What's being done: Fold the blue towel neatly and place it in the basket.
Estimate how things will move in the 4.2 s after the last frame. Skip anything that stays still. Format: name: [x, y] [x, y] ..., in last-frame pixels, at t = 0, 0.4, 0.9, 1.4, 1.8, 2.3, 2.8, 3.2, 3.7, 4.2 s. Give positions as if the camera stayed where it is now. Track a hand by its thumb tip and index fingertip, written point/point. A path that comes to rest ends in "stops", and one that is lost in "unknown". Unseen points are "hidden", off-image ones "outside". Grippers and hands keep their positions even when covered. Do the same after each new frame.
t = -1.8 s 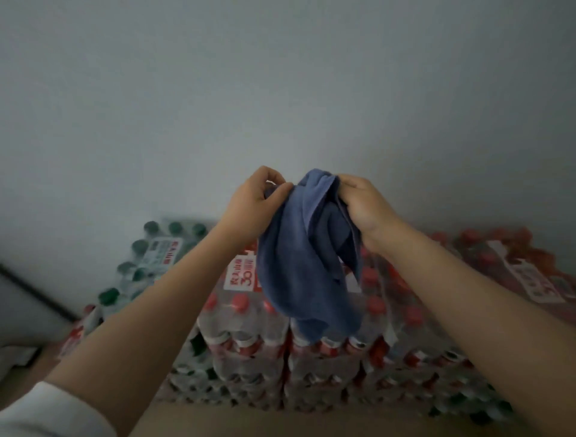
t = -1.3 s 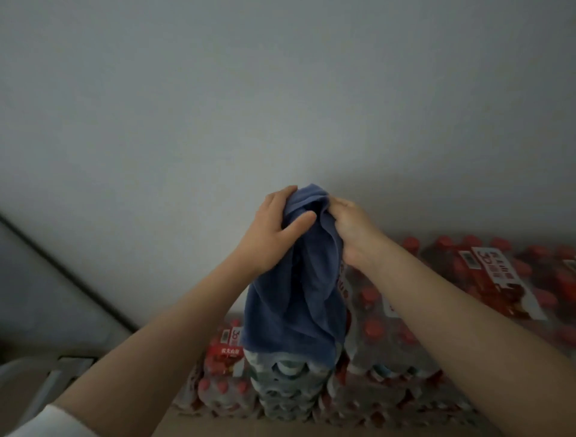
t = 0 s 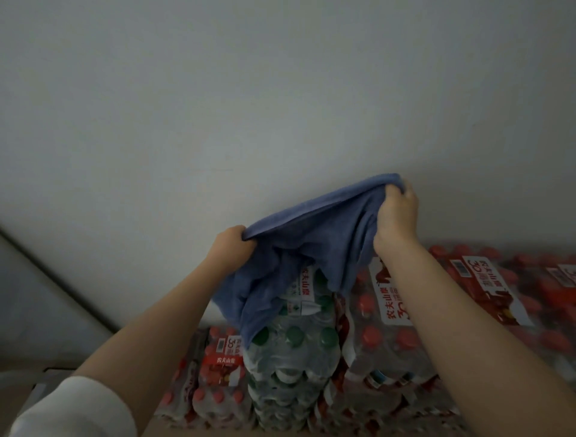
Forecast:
blue towel: [306, 241] [286, 261] [311, 226] [309, 254] [318, 256] [320, 266] [299, 267] [290, 265] [275, 288] [269, 291]
left hand: [252, 239]/[249, 245] [289, 207]/[299, 203] [274, 225]/[264, 232] [271, 186]/[274, 203] [304, 218]/[318, 211] [315, 238]/[302, 254] [283, 208]/[298, 221] [257, 232]/[276, 224] [260, 237]/[270, 239] [263, 240]/[283, 236]
right hand: [385, 184]/[378, 183] [295, 217]/[287, 186] [350, 171]/[344, 162] [337, 204]/[326, 216] [366, 202]/[335, 204] [339, 222]/[325, 230] [296, 216]/[298, 206] [304, 206]/[297, 212] [250, 242]/[256, 247] [258, 228]/[278, 251]

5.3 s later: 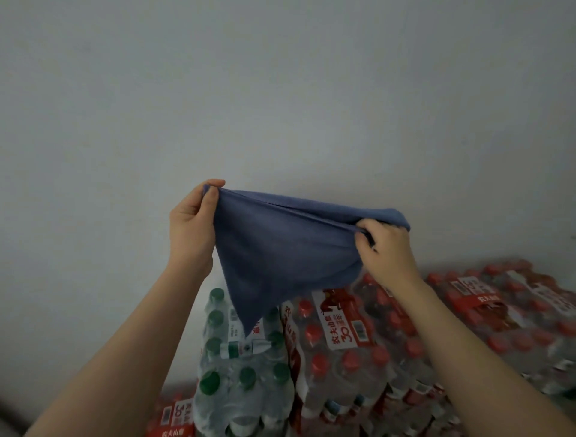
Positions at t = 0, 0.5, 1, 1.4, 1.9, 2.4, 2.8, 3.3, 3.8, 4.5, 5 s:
blue towel: [288, 245] [296, 283] [317, 271] [284, 268] [311, 203] [324, 307] [322, 339] [316, 319] [317, 316] [317, 320] [307, 310]
left hand: [214, 188]/[226, 184] [204, 161]/[221, 157] [188, 172]/[204, 177] [202, 181]/[214, 181] [214, 156]/[232, 142] [240, 302]/[243, 301] [258, 342]/[255, 333] [241, 281]/[254, 277] [323, 306]/[314, 291] [320, 324]/[310, 292] [298, 305]/[295, 293]
right hand: [357, 228]/[353, 229] [386, 208]/[385, 211] [393, 224]/[390, 231] [368, 218]/[383, 231] [412, 160]/[405, 163] [412, 315]/[418, 316] [396, 341]/[393, 338] [375, 281]/[371, 279] [321, 304]/[317, 276] [365, 310]/[380, 305] [334, 273]/[332, 270]

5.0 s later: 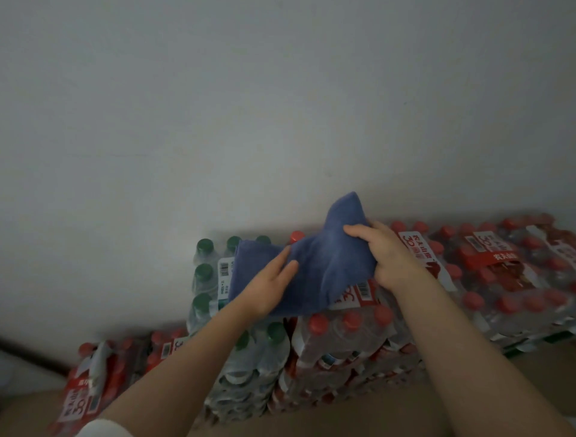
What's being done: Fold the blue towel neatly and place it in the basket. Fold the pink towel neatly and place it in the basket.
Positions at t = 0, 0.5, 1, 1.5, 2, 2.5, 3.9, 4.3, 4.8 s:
blue towel: [306, 268] [272, 268] [269, 274] [283, 276] [300, 312] outside outside outside outside
left hand: [295, 262]/[293, 247] [227, 246]/[250, 257] [238, 269]/[229, 268] [271, 258]/[261, 271] [264, 309]/[270, 302] outside outside outside outside
right hand: [339, 228]/[337, 224] [243, 259]/[249, 257] [295, 260]/[304, 243] [299, 269]/[301, 263] [339, 297]/[327, 294] outside outside outside outside

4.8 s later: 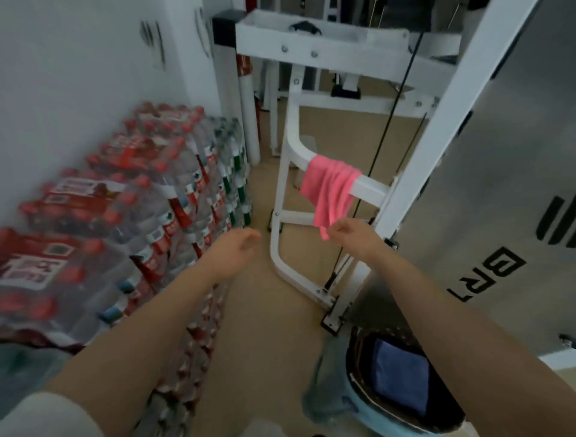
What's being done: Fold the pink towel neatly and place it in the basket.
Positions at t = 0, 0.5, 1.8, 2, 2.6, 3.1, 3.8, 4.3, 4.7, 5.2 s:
pink towel: [328, 189] [325, 191] [267, 172] [198, 231] [57, 304] [56, 280] [3, 263] [35, 267] [21, 258] outside
left hand: [257, 244]/[261, 233] [253, 182]/[256, 172] [216, 137]/[212, 123] [160, 169]/[157, 178] outside outside outside outside outside outside
right hand: [330, 231]/[335, 244] [333, 166]/[327, 167] [199, 127]/[208, 136] [140, 155]/[147, 168] [46, 301]/[30, 311] outside [13, 168]/[18, 174] outside outside outside

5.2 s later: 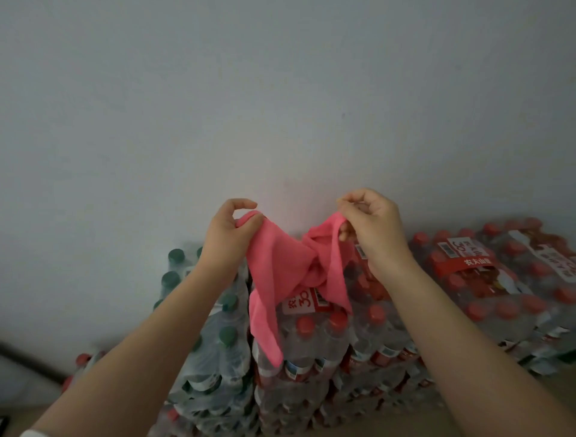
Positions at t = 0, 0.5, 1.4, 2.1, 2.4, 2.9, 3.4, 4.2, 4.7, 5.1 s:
pink towel: [292, 266] [273, 295] [258, 277] [231, 241] [205, 232] [161, 234] [168, 267] [272, 222] [290, 221] [291, 275]
left hand: [259, 212]/[259, 207] [249, 230]/[255, 227] [249, 210]/[278, 213] [171, 122]/[199, 121] [137, 123]/[157, 123] [93, 146]/[112, 152] [97, 156]/[109, 177] [195, 111]/[204, 126] [214, 185]/[221, 196] [230, 256]/[228, 271]
right hand: [338, 204]/[338, 204] [256, 235]/[252, 227] [251, 206]/[256, 206] [245, 212]/[259, 245] [281, 224]/[285, 236] [215, 194]/[251, 202] [287, 221]/[304, 223] [385, 135]/[381, 137] [379, 224]/[375, 222] [364, 314]/[366, 307]

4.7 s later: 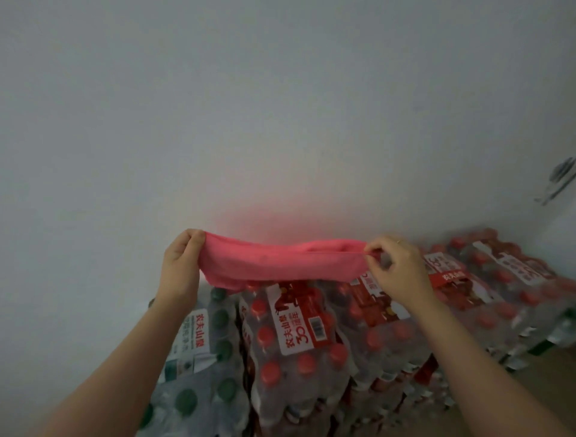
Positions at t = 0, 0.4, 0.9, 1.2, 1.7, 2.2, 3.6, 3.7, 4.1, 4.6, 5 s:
pink towel: [284, 261] [290, 317] [299, 351] [293, 337] [287, 325] [284, 325] [283, 323] [284, 323] [281, 324] [230, 322] [243, 326]
left hand: [201, 231]/[210, 242] [223, 304]/[224, 322] [239, 373]/[232, 376] [212, 310]/[228, 312] [214, 285]/[214, 297] [215, 287]/[211, 284] [310, 334]/[295, 297] [311, 334]/[295, 297] [306, 338]/[294, 299] [191, 279]/[228, 294] [214, 306]/[201, 275]
right hand: [368, 255]/[365, 254] [367, 348]/[369, 340] [387, 368]/[382, 360] [352, 311]/[356, 308] [338, 276]/[336, 277] [342, 275]/[341, 264] [348, 320]/[360, 327] [344, 330]/[353, 339] [347, 317]/[340, 300] [219, 340]/[209, 347] [261, 324]/[279, 301]

